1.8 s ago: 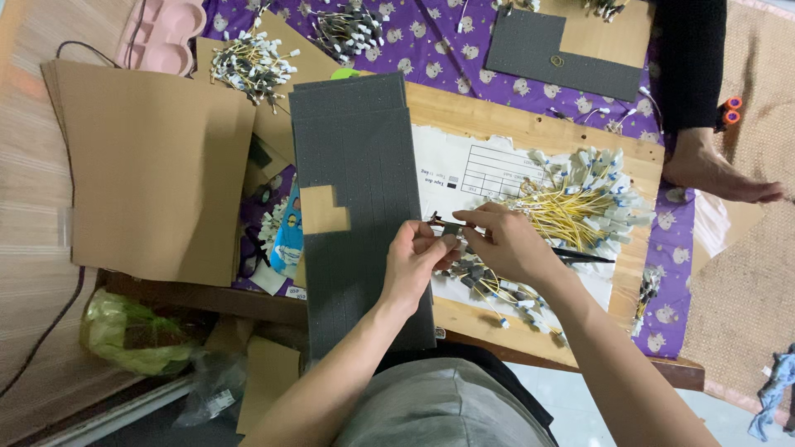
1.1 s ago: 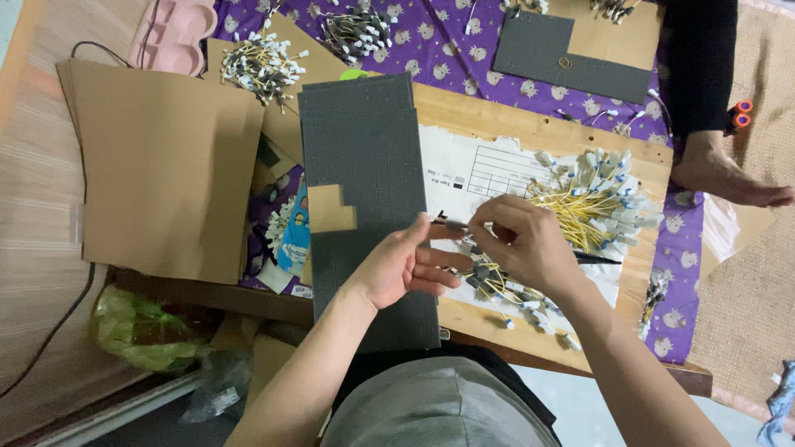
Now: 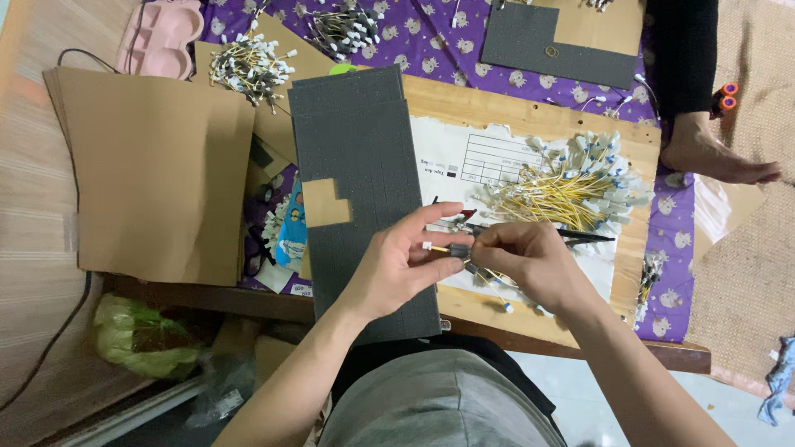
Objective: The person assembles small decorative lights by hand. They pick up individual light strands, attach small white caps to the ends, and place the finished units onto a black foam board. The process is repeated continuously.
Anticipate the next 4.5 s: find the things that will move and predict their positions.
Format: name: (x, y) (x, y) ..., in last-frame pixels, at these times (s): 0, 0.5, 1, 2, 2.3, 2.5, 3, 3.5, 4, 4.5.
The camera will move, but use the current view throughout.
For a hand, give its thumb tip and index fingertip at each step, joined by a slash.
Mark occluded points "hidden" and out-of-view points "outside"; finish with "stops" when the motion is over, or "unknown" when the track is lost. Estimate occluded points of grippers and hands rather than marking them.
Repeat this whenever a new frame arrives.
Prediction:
yellow wire with white connectors: (447, 250) (491, 255) hidden hidden hidden hidden hidden hidden hidden hidden
yellow wire with white connectors: hidden hidden hidden (449, 217) (449, 219) (449, 219) (451, 222) (439, 226) (450, 237) hidden
small gray foam square: hidden hidden hidden (435, 230) (449, 226) (447, 226) (444, 213) (448, 226) (450, 237) hidden
left hand: (461, 267)/(460, 210) (490, 255)/(496, 244) (351, 211)/(322, 197) (428, 235)/(432, 230) (440, 229)/(444, 228) (442, 227)/(444, 229) (401, 207)/(445, 221) (427, 221)/(439, 198) (446, 248)/(442, 210) (363, 216)/(337, 199)
right hand: (482, 257)/(481, 263) (562, 197)/(555, 191) (552, 202)/(551, 195) (462, 226)/(457, 205) (463, 226)/(458, 208) (464, 226)/(457, 208) (466, 229)/(468, 222) (466, 237)/(468, 228) (468, 243)/(471, 237) (492, 254)/(492, 244)

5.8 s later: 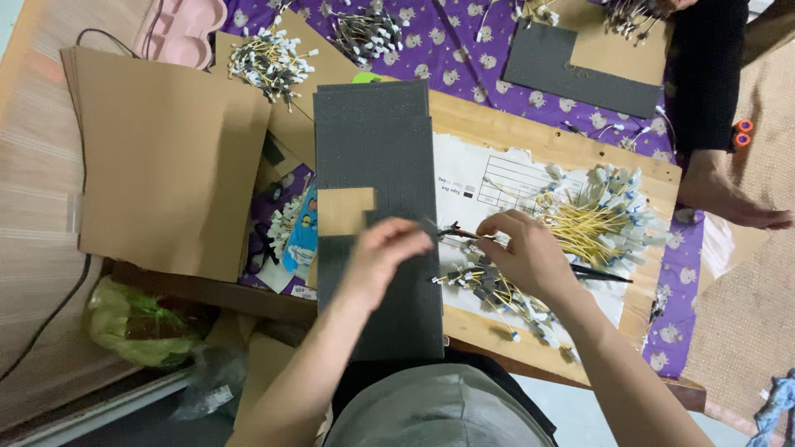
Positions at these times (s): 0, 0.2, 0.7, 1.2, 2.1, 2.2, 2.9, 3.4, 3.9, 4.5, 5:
yellow wire with white connectors: (465, 233) (468, 233) (470, 232) (480, 252) (474, 256) (473, 257) hidden hidden hidden hidden hidden
small gray foam square: (427, 230) (472, 243) (466, 236) (474, 243) (481, 259) (481, 260) hidden hidden hidden hidden hidden
yellow wire with white connectors: (503, 189) (503, 189) (503, 189) (503, 189) (503, 189) (503, 189) hidden hidden (458, 229) stops
small gray foam square: hidden hidden hidden hidden hidden hidden hidden (378, 221) (420, 223) (467, 235) (471, 231)
left hand: (424, 240)/(425, 232) (467, 250)/(467, 247) (461, 238)/(461, 240) (439, 225)/(475, 241) (481, 271)/(486, 212) (479, 276)/(484, 223) (407, 235)/(399, 225) (365, 211)/(372, 211) (413, 243)/(408, 214) (460, 241)/(465, 242) (454, 239)/(469, 258)
right hand: (480, 243)/(481, 232) (483, 243)/(483, 230) (484, 243)/(483, 230) (493, 255)/(497, 247) (498, 266)/(501, 259) (495, 266)/(498, 259) (501, 183)/(504, 186) (516, 204)/(514, 200) (473, 232)/(472, 225) (483, 238)/(484, 223) (489, 233)/(491, 227)

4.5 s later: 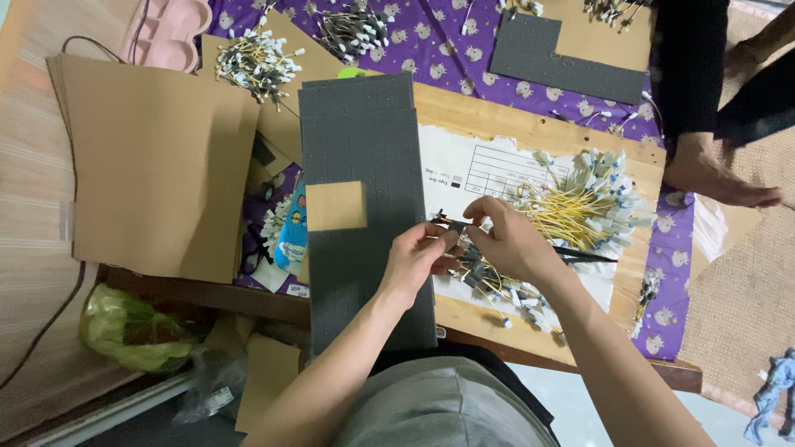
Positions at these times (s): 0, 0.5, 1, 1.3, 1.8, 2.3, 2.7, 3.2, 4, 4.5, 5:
yellow wire with white connectors: (453, 222) (448, 225) (443, 237) (443, 239) (451, 256) (508, 262) hidden hidden hidden hidden hidden
small gray foam square: (455, 228) (457, 225) (455, 237) (454, 235) (463, 255) hidden hidden hidden hidden hidden hidden
small bunch of yellow wires: hidden hidden hidden hidden hidden hidden hidden (546, 168) (480, 193) (471, 207) (479, 202)
yellow wire with white connectors: hidden hidden hidden hidden hidden hidden hidden hidden (454, 206) (452, 215) (451, 223)
small gray foam square: hidden hidden hidden hidden hidden hidden hidden (375, 192) (419, 170) (405, 172) (409, 214)
left hand: (448, 235)/(453, 236) (442, 232)/(457, 251) (450, 249)/(454, 214) (420, 213)/(440, 200) (466, 272)/(463, 219) (502, 270)/(509, 258) (371, 212)/(345, 195) (362, 191)/(365, 188) (444, 216)/(439, 203) (434, 211)/(424, 210) (410, 223)/(399, 202)
right hand: (470, 231)/(472, 216) (475, 225)/(478, 219) (474, 244)/(476, 237) (471, 251)/(473, 242) (478, 256)/(476, 268) (567, 203)/(559, 185) (572, 194)/(571, 192) (542, 186)/(540, 185) (466, 207)/(464, 210) (461, 224)/(471, 212) (473, 211)/(480, 212)

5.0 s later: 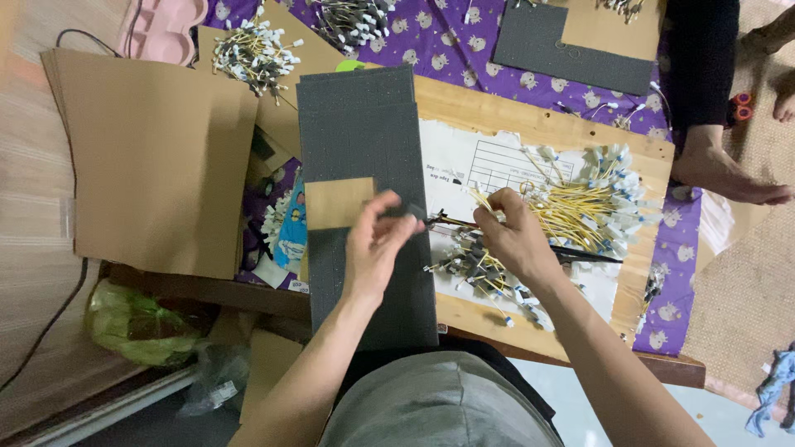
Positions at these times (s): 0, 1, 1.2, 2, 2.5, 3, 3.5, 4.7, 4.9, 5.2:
small bunch of yellow wires: (483, 201) (475, 214) (492, 205) (483, 223) (503, 217) (505, 217) (497, 220) (504, 213) (519, 214) (559, 199)
yellow wire with white connectors: (455, 222) (450, 223) (452, 229) (457, 232) (462, 231) (449, 228) (445, 225) (455, 226) (445, 222) (432, 218)
small gray foam square: (412, 214) (454, 232) (463, 232) (459, 228) (467, 218) (460, 229) (457, 225) (458, 226) hidden hidden
left hand: (413, 222)/(402, 201) (453, 228)/(455, 234) (447, 233)/(460, 253) (446, 223)/(454, 229) (450, 217)/(473, 219) (467, 241)/(459, 198) (440, 231)/(449, 182) (460, 238)/(454, 179) (455, 231)/(457, 218) (422, 214)/(427, 203)
right hand: (477, 210)/(485, 211) (473, 239)/(474, 225) (478, 228)/(480, 224) (473, 245)/(478, 232) (478, 230)/(481, 230) (479, 229)/(484, 226) (475, 226)/(475, 222) (475, 227)/(477, 217) (490, 206)/(465, 205) (608, 161)/(566, 151)

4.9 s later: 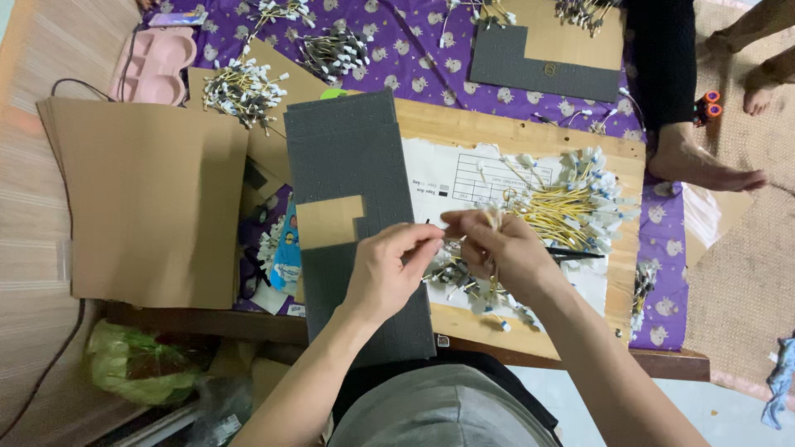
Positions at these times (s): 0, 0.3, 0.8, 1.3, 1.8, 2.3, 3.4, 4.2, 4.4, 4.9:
small bunch of yellow wires: (494, 223) (529, 206) (595, 174) (657, 177) (512, 217) (475, 235) stops
yellow wire with white connectors: (425, 236) (413, 233) (454, 261) hidden hidden hidden hidden hidden hidden hidden
yellow wire with white connectors: hidden hidden hidden hidden (460, 201) (447, 228) (440, 233) stops
left hand: (435, 244)/(436, 231) (403, 230)/(408, 220) (453, 255)/(455, 246) (451, 240)/(444, 238) (457, 281)/(464, 285) (377, 238)/(360, 207) (424, 257)/(427, 247) (443, 252)/(445, 254) (442, 247)/(444, 249) (442, 242)/(445, 246)
right hand: (465, 217)/(444, 219) (567, 168)/(531, 161) (577, 187)/(542, 183) (619, 162)/(588, 147) (462, 220)/(450, 214) (468, 238)/(462, 224) (456, 242)/(450, 221) (457, 247)/(455, 235) stops

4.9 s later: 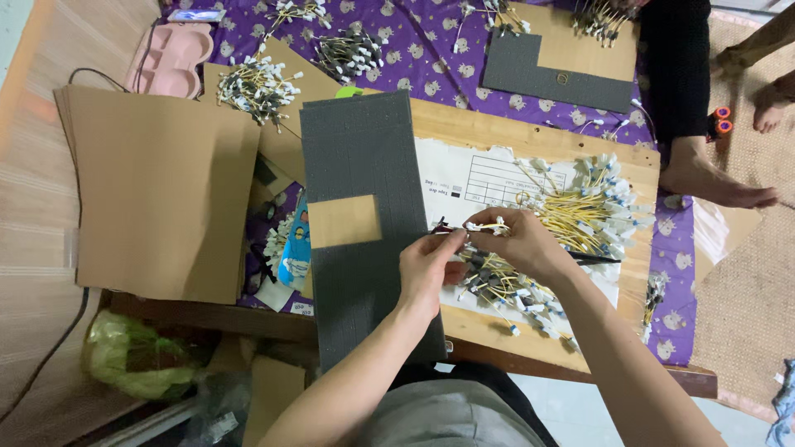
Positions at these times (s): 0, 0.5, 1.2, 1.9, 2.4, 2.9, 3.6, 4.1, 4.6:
small bunch of yellow wires: (489, 226) (509, 230) (521, 263) (530, 252) (533, 253) (520, 232) hidden hidden hidden
yellow wire with white connectors: (452, 230) (462, 234) (455, 248) (475, 263) hidden hidden hidden hidden hidden
small gray foam square: (458, 236) (466, 234) (468, 251) hidden hidden hidden hidden hidden hidden
small gray foam square: hidden hidden hidden hidden hidden hidden hidden (377, 192) (456, 242)
left hand: (457, 236)/(459, 242) (435, 228)/(472, 257) (448, 243)/(462, 221) (491, 270)/(493, 251) (496, 248)/(501, 230) (438, 211)/(439, 220) (391, 217)/(371, 199) (374, 204)/(374, 200) (454, 250)/(439, 244)
right hand: (474, 239)/(472, 230) (486, 236)/(486, 233) (487, 262)/(487, 260) (516, 260)/(514, 260) (530, 269)/(512, 254) (491, 241)/(488, 242) (493, 243)/(500, 237) (498, 242)/(500, 235) (500, 244)/(487, 232)

